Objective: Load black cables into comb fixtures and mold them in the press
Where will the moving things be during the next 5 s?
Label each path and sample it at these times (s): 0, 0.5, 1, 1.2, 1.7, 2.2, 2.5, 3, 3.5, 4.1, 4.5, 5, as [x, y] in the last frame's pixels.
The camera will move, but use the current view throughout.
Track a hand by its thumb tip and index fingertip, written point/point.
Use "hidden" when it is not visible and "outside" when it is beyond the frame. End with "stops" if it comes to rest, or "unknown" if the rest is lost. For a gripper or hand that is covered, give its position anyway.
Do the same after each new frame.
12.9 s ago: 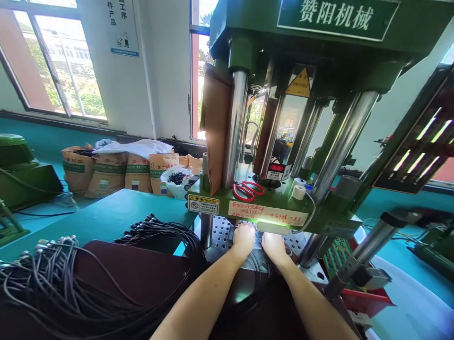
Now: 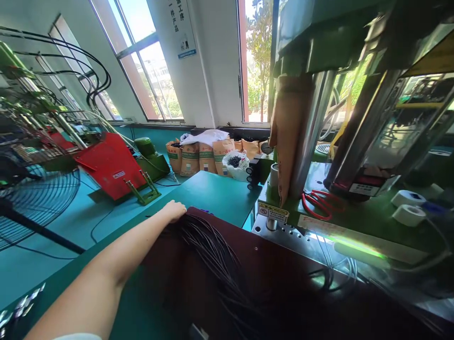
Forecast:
large bundle of black cables: [223, 269] [231, 294] [250, 324] [248, 272] [249, 277] [253, 288] [253, 286] [259, 299] [258, 295] stops
left hand: [184, 216]/[184, 215] [208, 223]/[216, 212] outside [251, 293]/[271, 289] [254, 316]/[278, 297] outside outside/[364, 335] outside outside outside unknown

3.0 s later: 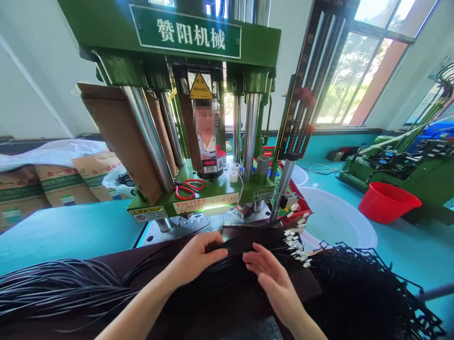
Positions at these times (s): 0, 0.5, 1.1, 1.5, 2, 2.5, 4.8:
metal comb fixture: [246, 226] [246, 226] [246, 226] [246, 226] [246, 226] [246, 226] [260, 250]
small bunch of white-tipped black cables: hidden [270, 287] [275, 283] [279, 293] [264, 297] [263, 302] [253, 285]
left hand: [229, 246]/[220, 250] [239, 319]/[239, 323] [227, 259]/[229, 267] outside [270, 295]/[273, 312] [270, 281]/[281, 299] [268, 276]/[263, 286]
right hand: [264, 275]/[258, 252] [264, 259]/[249, 265] [280, 254]/[266, 249] [271, 280]/[250, 292] [266, 244]/[249, 244] [254, 267]/[237, 269] [271, 270]/[263, 256]

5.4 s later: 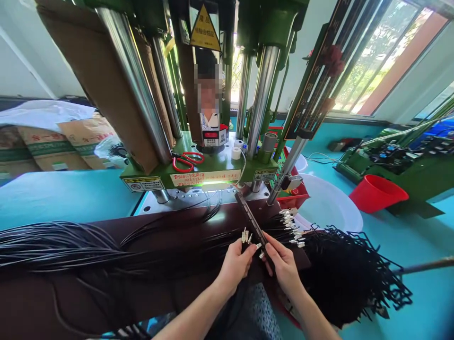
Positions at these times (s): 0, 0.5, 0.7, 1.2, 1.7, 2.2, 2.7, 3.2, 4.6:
left hand: [260, 242]/[251, 249] [259, 242]/[251, 248] [253, 239]/[249, 245] [251, 237]/[247, 246] [251, 240]/[246, 248] [242, 228]/[237, 237] [246, 232]/[239, 241] [239, 224]/[233, 232] [230, 220]/[225, 226]
right hand: [266, 244]/[261, 232] [264, 246]/[260, 233] [264, 247]/[259, 234] [267, 247]/[261, 236] [265, 248]/[260, 235] [267, 245]/[262, 234] [262, 252]/[257, 237] stops

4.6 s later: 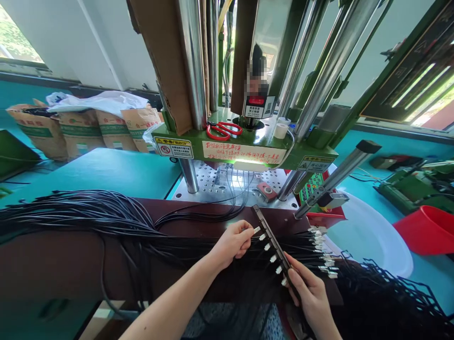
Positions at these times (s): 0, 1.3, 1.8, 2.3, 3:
metal comb fixture: [275, 246] [269, 232] [267, 236] stops
small bunch of white-tipped black cables: [258, 262] [253, 246] stops
left hand: [257, 228]/[250, 233] [240, 201]/[233, 197] [240, 213]/[235, 207] stops
right hand: [289, 270]/[283, 254] [283, 250]/[279, 246] unknown

